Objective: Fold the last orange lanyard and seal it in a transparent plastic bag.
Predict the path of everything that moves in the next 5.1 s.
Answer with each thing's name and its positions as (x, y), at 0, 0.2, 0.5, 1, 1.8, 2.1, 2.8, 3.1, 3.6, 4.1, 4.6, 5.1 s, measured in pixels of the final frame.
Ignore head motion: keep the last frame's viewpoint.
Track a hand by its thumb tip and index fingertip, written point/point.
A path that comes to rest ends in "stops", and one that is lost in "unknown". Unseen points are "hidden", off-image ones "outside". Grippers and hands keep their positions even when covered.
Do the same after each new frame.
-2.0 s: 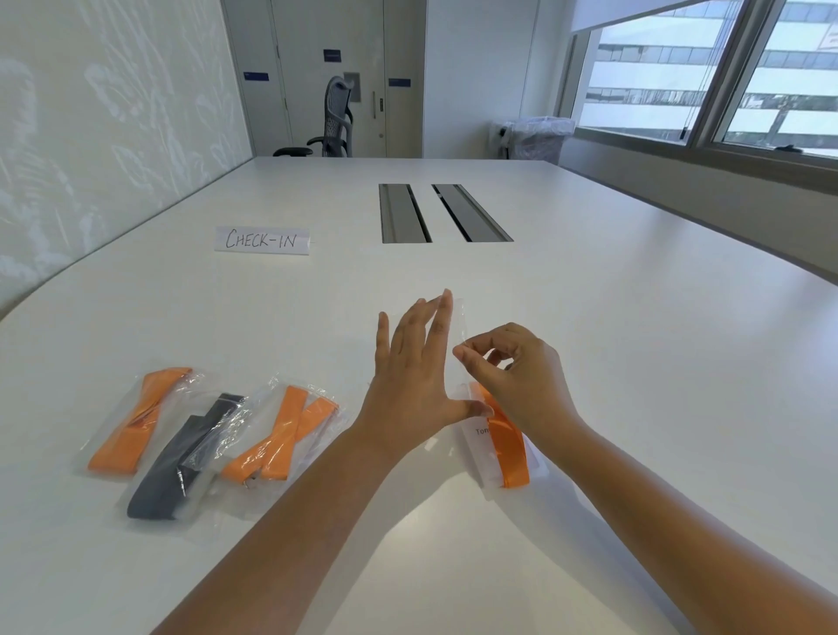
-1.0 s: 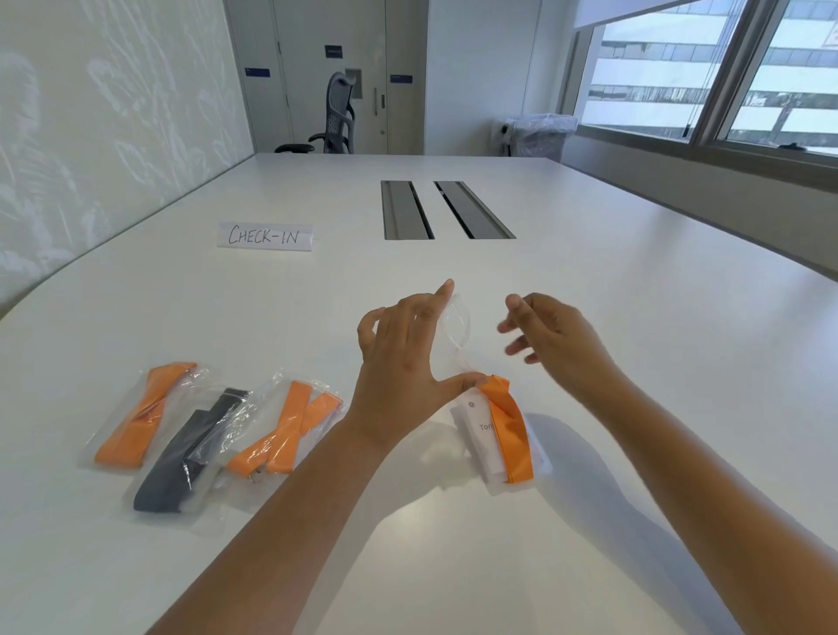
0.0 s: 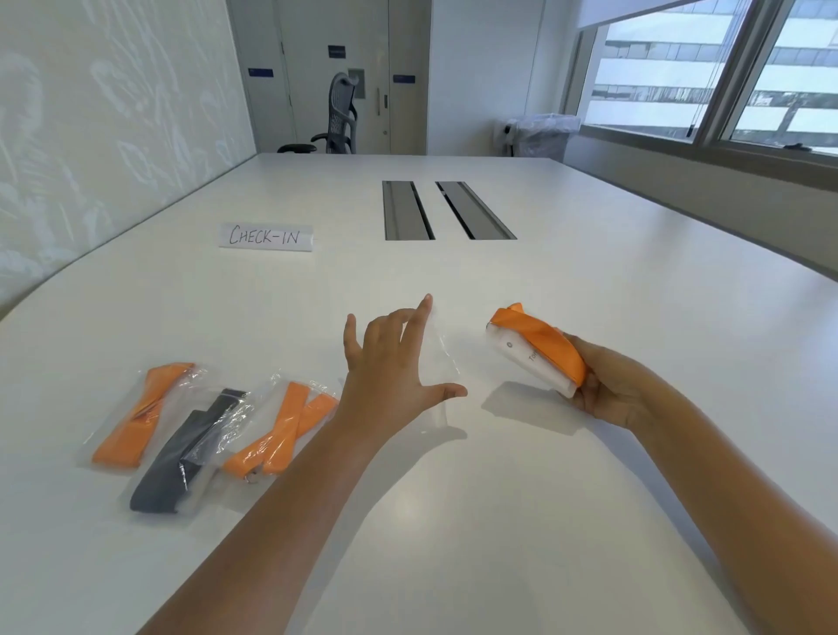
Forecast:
orange lanyard with white badge: (537, 348) (534, 344) (516, 375) (516, 392) (517, 400) (527, 393) (559, 341) (559, 334) (557, 338) (546, 340) (492, 396) (490, 381)
clear plastic bag: (437, 354) (445, 354) (448, 375) (449, 390) (448, 394) (407, 379) (448, 417) (436, 352) (404, 366) (409, 372) (422, 353) (401, 329)
left hand: (468, 386)/(423, 295) (474, 395)/(434, 299) (479, 416)/(455, 311) (480, 434)/(467, 328) (481, 395)/(449, 373) (448, 395)/(434, 378) (450, 398)/(459, 396) (423, 346)/(430, 347) (409, 402)/(424, 391) (410, 388)/(421, 394) (416, 370)/(426, 390) (430, 347)/(439, 344)
right hand: (546, 336)/(536, 345) (547, 330)/(535, 337) (524, 352)/(510, 361) (512, 367)/(512, 381) (517, 380)/(508, 389) (532, 378)/(520, 385) (561, 336)/(557, 342) (561, 332)/(558, 339) (560, 332)/(559, 340) (550, 333)/(545, 338) (490, 370)/(484, 370) (494, 357)/(492, 355)

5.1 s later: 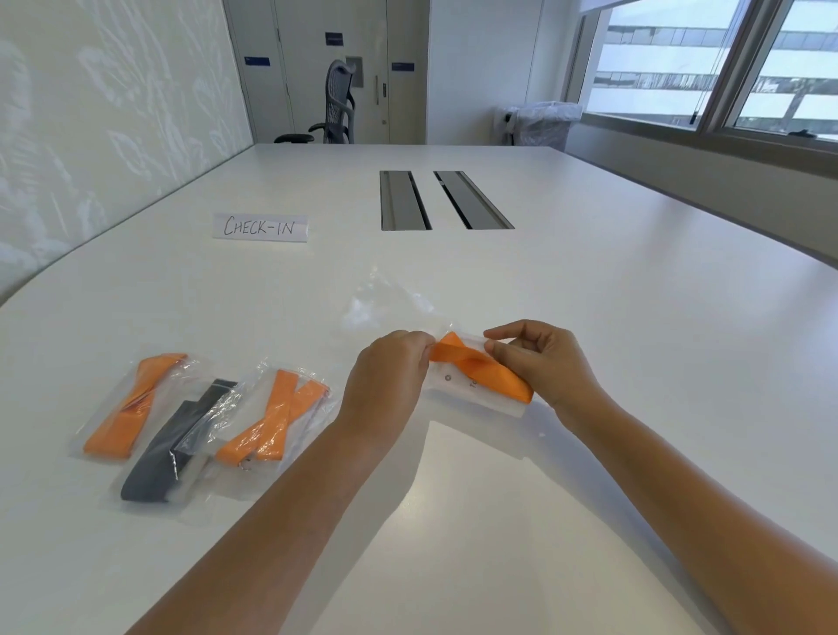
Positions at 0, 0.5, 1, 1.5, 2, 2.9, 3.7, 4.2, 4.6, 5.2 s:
orange lanyard with white badge: (481, 369) (468, 366) (474, 364) (472, 349) (459, 373) (451, 347) stops
clear plastic bag: (393, 318) (376, 328) (421, 322) (456, 345) (458, 359) (453, 350) stops
left hand: (421, 336)/(431, 333) (410, 335)/(416, 347) (436, 351)/(444, 335) (492, 392)/(496, 371) (449, 358)/(458, 350) (433, 358)/(427, 350) (420, 366)/(421, 370) (413, 362)/(422, 365) (424, 360)/(436, 364) (431, 319)/(425, 319)
right hand: (487, 346)/(484, 344) (479, 341)/(477, 339) (484, 336)/(481, 337) (491, 338)/(518, 354) (468, 354)/(478, 357) (486, 371)/(474, 345) (487, 375)/(493, 380) (487, 367)/(472, 361) (468, 394)/(451, 354) (471, 357)/(470, 338)

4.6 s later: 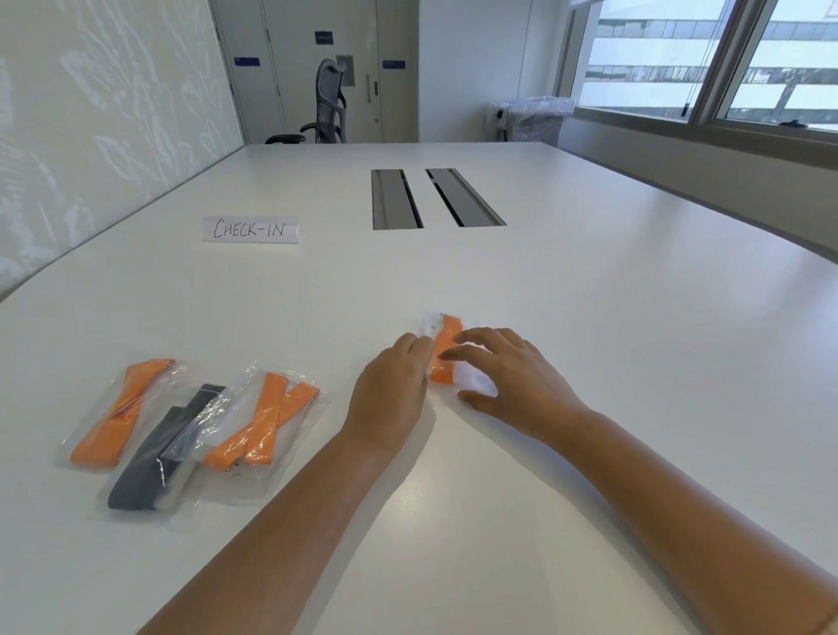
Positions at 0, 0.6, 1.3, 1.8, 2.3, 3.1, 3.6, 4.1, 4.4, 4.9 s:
orange lanyard with white badge: (446, 347) (443, 347) (454, 390) (436, 419) (428, 418) (413, 409) (423, 403) (419, 398) (417, 399) (421, 411)
clear plastic bag: (448, 350) (443, 347) (455, 390) (441, 421) (434, 420) (421, 410) (430, 404) (427, 401) (425, 402) (426, 413)
left hand: (414, 360)/(425, 364) (419, 319)/(412, 319) (449, 333)/(459, 346) (425, 326)/(442, 356) (432, 322)/(415, 375) (407, 315)/(393, 363) (408, 315)/(393, 358) (404, 331)/(406, 338) (404, 331)/(404, 340) (420, 336)/(414, 359)
right hand: (459, 393)/(441, 353) (460, 356)/(458, 337) (462, 340)/(456, 325) (448, 350)/(450, 363) (448, 342)/(445, 375) (459, 343)/(455, 368) (462, 338)/(473, 363) (463, 340)/(475, 365) (461, 343)/(473, 367) (459, 348)/(469, 374)

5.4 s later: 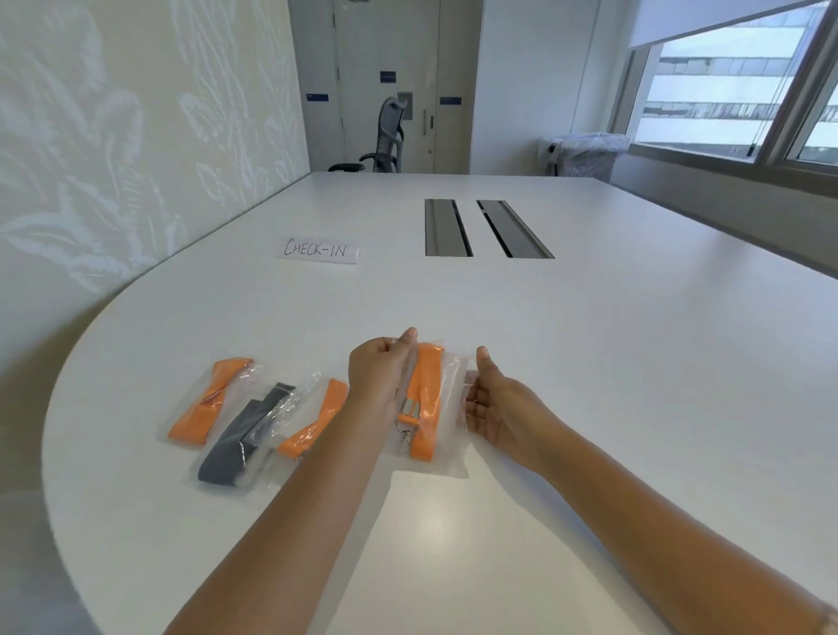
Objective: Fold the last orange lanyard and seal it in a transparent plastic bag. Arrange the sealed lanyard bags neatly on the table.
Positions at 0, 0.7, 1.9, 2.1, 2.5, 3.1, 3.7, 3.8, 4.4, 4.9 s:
orange lanyard with white badge: (423, 401) (406, 413) (414, 397) (401, 329) (312, 277) (287, 268) stops
clear plastic bag: (428, 403) (408, 416) (415, 397) (401, 329) (313, 277) (286, 268) stops
bagged orange lanyard: (209, 399) (209, 399) (224, 379) (217, 322) (227, 273) (246, 267) stops
left hand: (413, 332)/(390, 361) (340, 365)/(328, 338) (218, 354)/(196, 369) (204, 307)/(198, 315) (218, 274)/(218, 274) (230, 260)/(227, 271) (212, 291)/(194, 281) (213, 302)/(202, 295) (212, 373)/(224, 383) (206, 432)/(193, 463)
right hand: (472, 351)/(446, 383) (422, 398)/(444, 391) (415, 384)/(413, 402) (405, 326)/(395, 331) (319, 281)/(309, 281) (291, 270)/(294, 275) (317, 286)/(314, 289) (319, 295)/(316, 296) (376, 356)/(373, 367) (379, 421)/(397, 452)

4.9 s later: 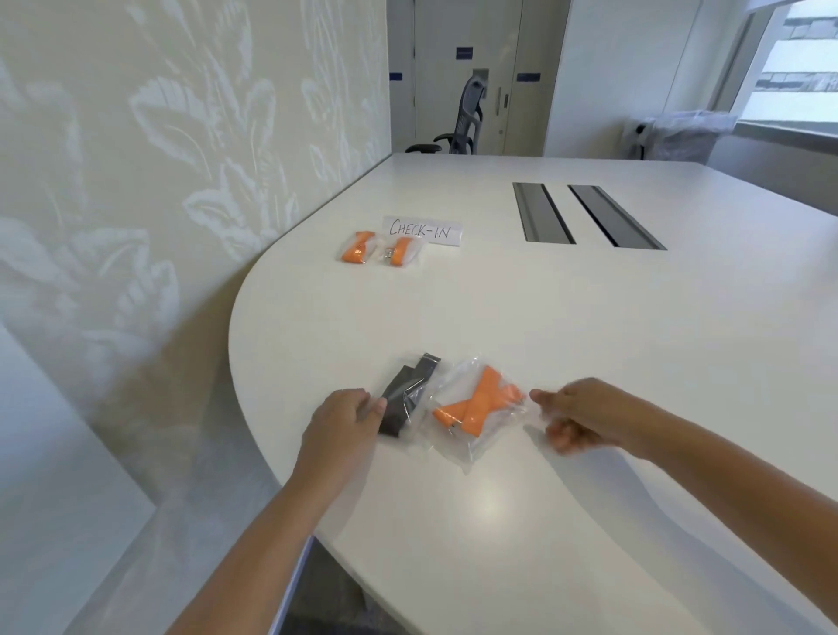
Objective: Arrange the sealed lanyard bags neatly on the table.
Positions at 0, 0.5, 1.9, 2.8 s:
bagged dark gray lanyard: (406, 394) (416, 388) (432, 257) (430, 250)
bagged crossed orange lanyard: (477, 403) (469, 392) (467, 264) (470, 257)
left hand: (373, 391)/(365, 416) (404, 373)/(383, 385) (415, 247)/(416, 258) (443, 260)/(439, 242)
right hand: (526, 398)/(540, 428) (484, 388)/(493, 413) (478, 262)/(481, 258) (451, 266)/(452, 253)

